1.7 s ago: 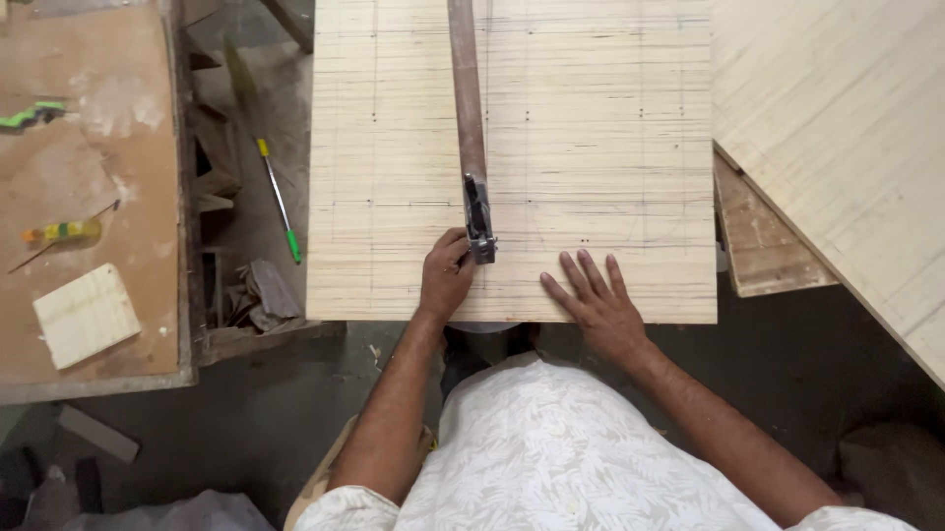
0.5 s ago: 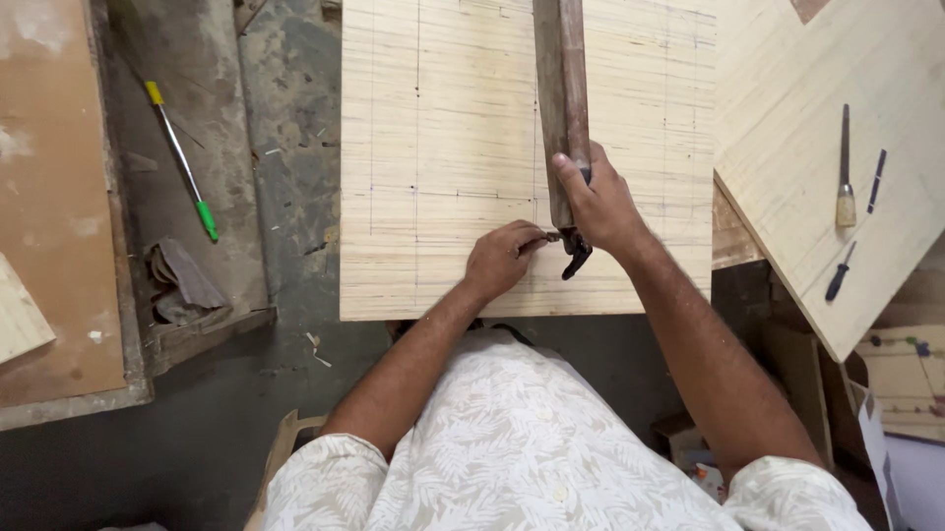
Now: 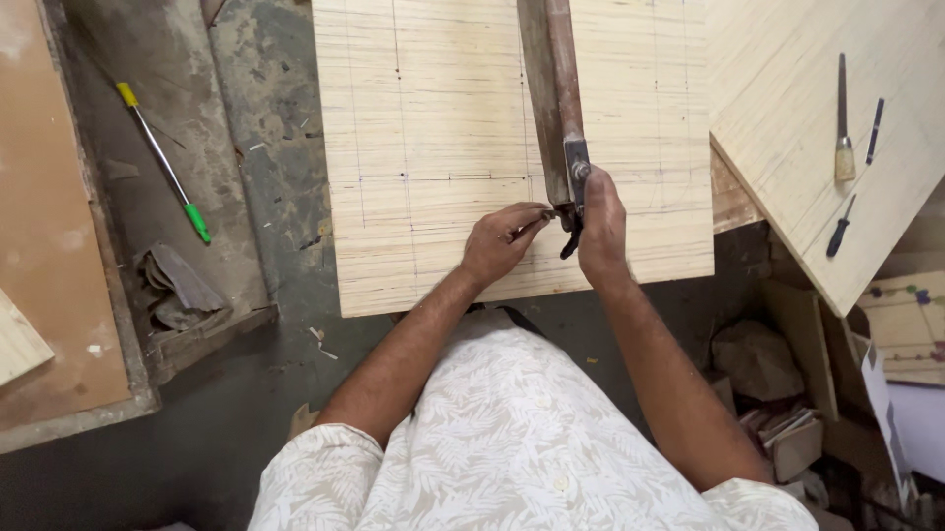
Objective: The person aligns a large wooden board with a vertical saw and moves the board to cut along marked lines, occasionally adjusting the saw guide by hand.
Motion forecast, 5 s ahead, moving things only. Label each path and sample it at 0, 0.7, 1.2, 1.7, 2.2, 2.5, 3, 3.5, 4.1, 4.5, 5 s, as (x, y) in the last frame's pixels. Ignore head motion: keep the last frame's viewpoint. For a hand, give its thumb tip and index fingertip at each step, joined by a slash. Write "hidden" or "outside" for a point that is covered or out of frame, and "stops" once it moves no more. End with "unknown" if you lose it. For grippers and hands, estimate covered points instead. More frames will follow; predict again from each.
large plywood board with marked lines: (509, 125) (509, 125) (529, 122) (568, 125) (532, 122) (559, 118) (518, 136) (406, 202) (389, 215) (388, 220) (384, 225)
saw arm with black blade clamp and lever: (570, 118) (564, 113) (607, 146) stops
left hand: (542, 223)/(545, 215) (546, 226)/(547, 216) (506, 222)/(513, 191) (519, 220)/(524, 187) (505, 215)/(510, 183) (426, 207)/(381, 188) (430, 274)/(402, 282) (453, 359)/(458, 348) (394, 362)/(385, 347) (394, 364)/(387, 347) (399, 374)/(389, 355)
right hand: (598, 174)/(569, 170) (704, 227)/(627, 186) (571, 335)/(566, 328) (645, 267)/(644, 240) (575, 230)/(585, 203) (562, 214)/(589, 189) (585, 203)/(594, 175) (574, 187)/(588, 134) (582, 296)/(608, 254) (588, 297)/(609, 255) (585, 303)/(609, 258)

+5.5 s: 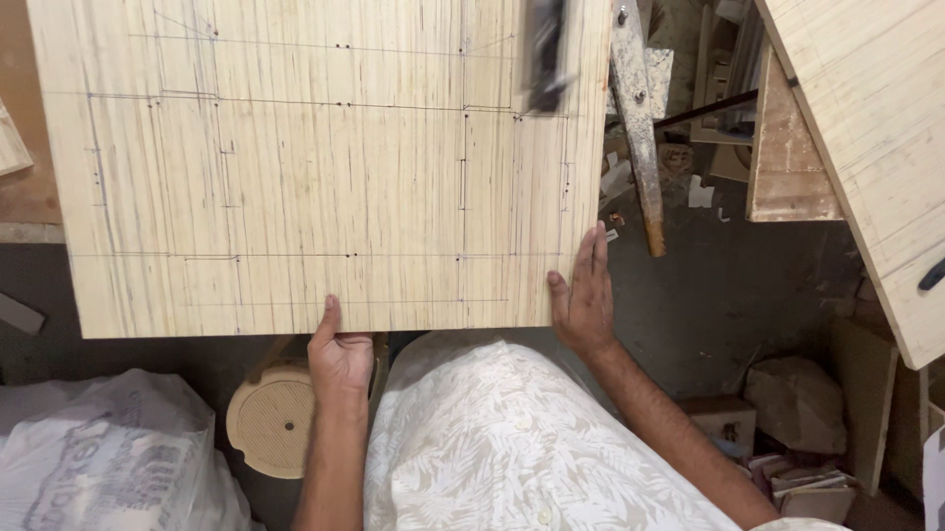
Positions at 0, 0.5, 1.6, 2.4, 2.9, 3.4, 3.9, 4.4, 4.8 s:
left hand: (332, 300)/(333, 281) (333, 299)/(333, 283) (334, 305)/(332, 288) (343, 285)/(338, 269) (397, 291)/(389, 273) (410, 293)/(401, 274) (407, 290)/(400, 274) stops
right hand: (553, 273)/(593, 228) (555, 269)/(594, 225) (556, 266)/(592, 221) (527, 277)/(590, 220) (515, 282)/(578, 215) (521, 281)/(581, 210) (519, 276)/(579, 207) stops

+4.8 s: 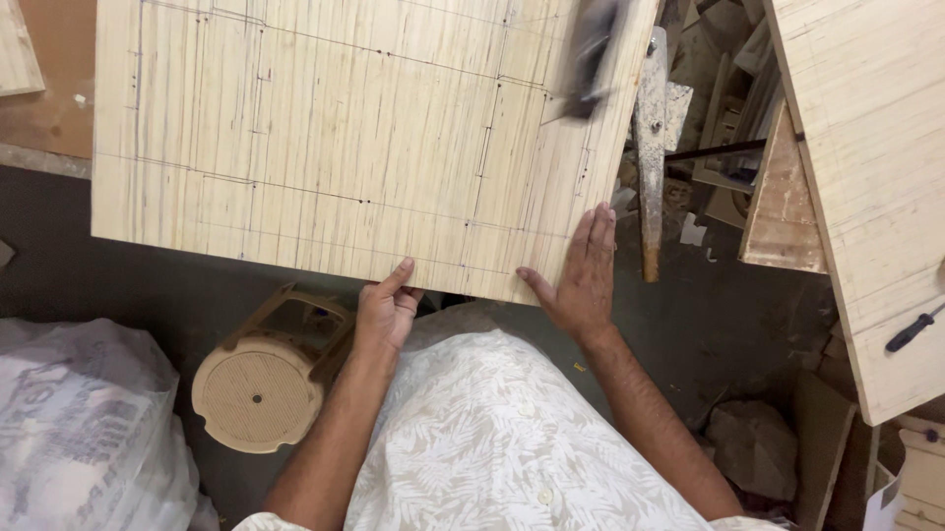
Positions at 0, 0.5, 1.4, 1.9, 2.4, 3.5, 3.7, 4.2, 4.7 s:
left hand: (407, 264)/(400, 246) (405, 255)/(400, 239) (408, 246)/(403, 233) (408, 248)/(403, 233) (409, 244)/(404, 230) (411, 237)/(403, 221) (411, 233)/(402, 216) stops

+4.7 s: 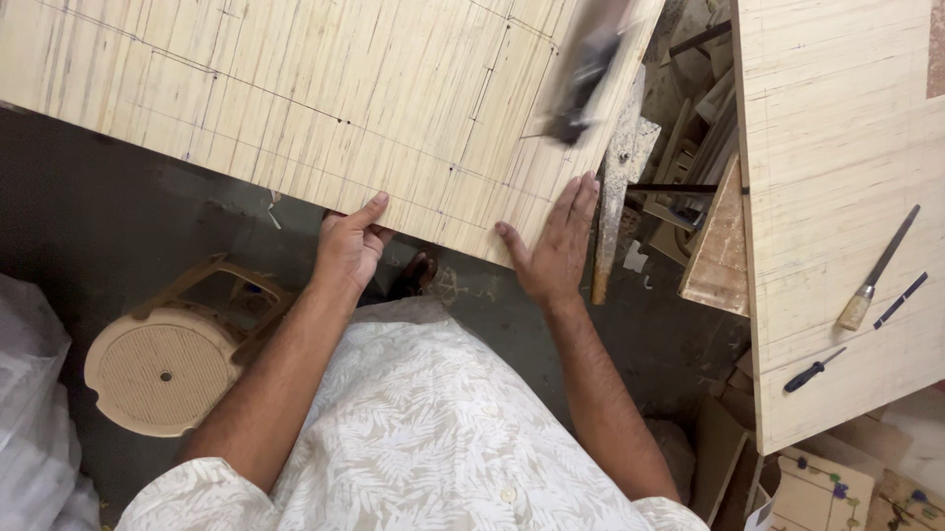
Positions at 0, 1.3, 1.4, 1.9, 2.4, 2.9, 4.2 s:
left hand: (380, 198)/(374, 182) (384, 182)/(381, 169) (384, 180)/(379, 167) (385, 176)/(381, 163) (388, 173)/(384, 160) (390, 160)/(391, 154) (338, 219)/(316, 199)
right hand: (500, 226)/(578, 179) (506, 209)/(585, 162) (506, 209)/(585, 161) (510, 202)/(586, 154) (512, 197)/(587, 151) (513, 193)/(589, 150) (452, 308)/(534, 260)

